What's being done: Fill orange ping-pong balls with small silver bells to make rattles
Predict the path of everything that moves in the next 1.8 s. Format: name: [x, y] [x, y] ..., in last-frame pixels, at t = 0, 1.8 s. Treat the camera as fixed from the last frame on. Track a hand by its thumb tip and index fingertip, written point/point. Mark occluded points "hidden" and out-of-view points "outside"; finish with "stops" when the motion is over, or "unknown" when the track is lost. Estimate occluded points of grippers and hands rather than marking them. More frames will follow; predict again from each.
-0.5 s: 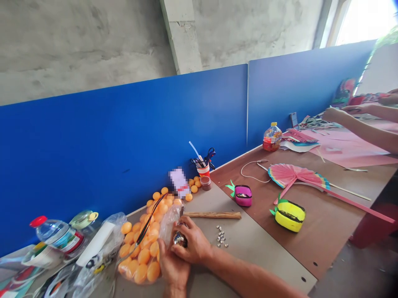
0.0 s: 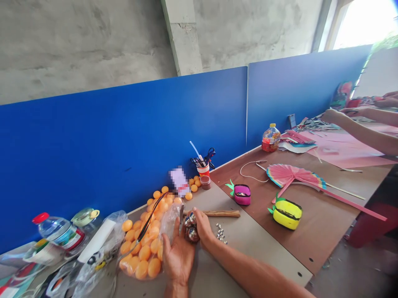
bunch of large silver bells: [192, 227] [175, 245]
right hand: [192, 207]/[189, 216] [170, 263]/[166, 234]

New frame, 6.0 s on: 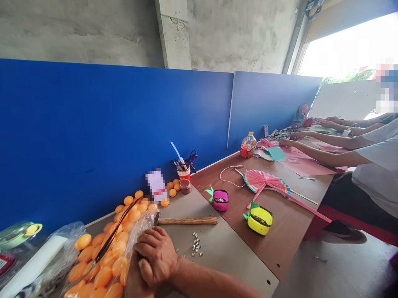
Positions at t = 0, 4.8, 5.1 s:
bunch of large silver bells: hidden [154, 242] [172, 218]
right hand: [137, 266]/[133, 250] [152, 237]/[152, 230] [172, 205]/[168, 210]

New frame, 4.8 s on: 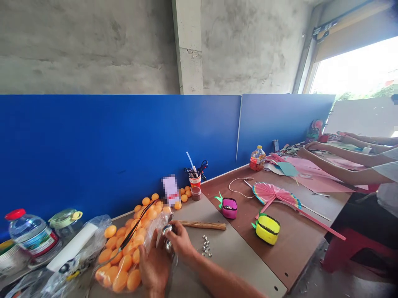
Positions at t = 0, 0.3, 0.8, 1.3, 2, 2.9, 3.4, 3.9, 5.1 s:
bunch of large silver bells: [168, 238] [185, 218] [191, 204] [187, 207] [187, 207] [187, 207] [184, 203] [181, 206] [88, 246]
pile of small silver bells: [206, 246] [206, 246] [206, 246] [206, 246] [203, 245] [199, 249] stops
left hand: [161, 242]/[176, 237] [143, 242]/[158, 229] [150, 240]/[160, 230] [149, 239]/[162, 230] [162, 238]/[163, 240] [164, 237]/[166, 239] stops
right hand: [167, 233]/[167, 226] [185, 206]/[181, 211] [188, 200]/[190, 196] [194, 184]/[192, 191] [203, 248]/[197, 233] [185, 250]/[180, 232] [182, 208]/[185, 199] [183, 209]/[185, 203] [84, 255]/[94, 242]

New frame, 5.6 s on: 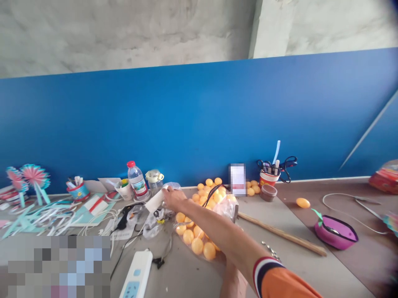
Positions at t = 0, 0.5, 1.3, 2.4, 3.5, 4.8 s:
wooden-handled hammer: [279, 233] [279, 233] [279, 233] [279, 233] [274, 230] [308, 198]
pile of small silver bells: [271, 250] [272, 254] [276, 261] [282, 260] stops
right hand: [165, 201]/[164, 194] [177, 187]/[174, 183] [270, 271]/[260, 236] [279, 269]/[270, 237] [301, 249]/[296, 247] [288, 202]/[293, 204]

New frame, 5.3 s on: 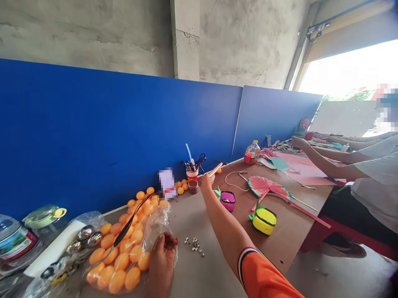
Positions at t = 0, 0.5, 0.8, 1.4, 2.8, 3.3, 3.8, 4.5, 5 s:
wooden-handled hammer: [209, 183] [209, 181] [206, 201] [208, 213] [209, 209] stops
orange ping-pong ball: [219, 171] [219, 171] [219, 171] [219, 171] [177, 229] [173, 232] [172, 233] [172, 233] [176, 232]
left hand: [165, 231]/[166, 235] [165, 232]/[166, 235] [166, 231]/[167, 235] [171, 233]/[172, 236] [181, 233]/[173, 223] [176, 231]/[173, 228] unknown

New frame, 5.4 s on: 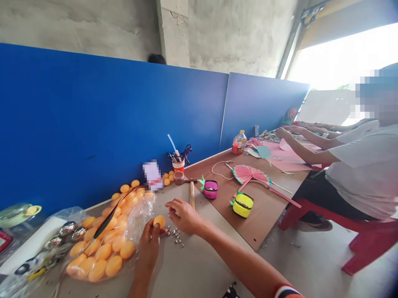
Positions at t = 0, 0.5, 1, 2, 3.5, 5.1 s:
yellow pineapple-shaped pouch: [243, 204] [243, 204] [233, 210] [178, 218] [178, 216] [185, 208]
right hand: [173, 214]/[165, 208] [246, 227]/[243, 224] [232, 216]/[235, 198] [195, 222]/[175, 211] [185, 228]/[180, 203] [194, 205]/[190, 194]

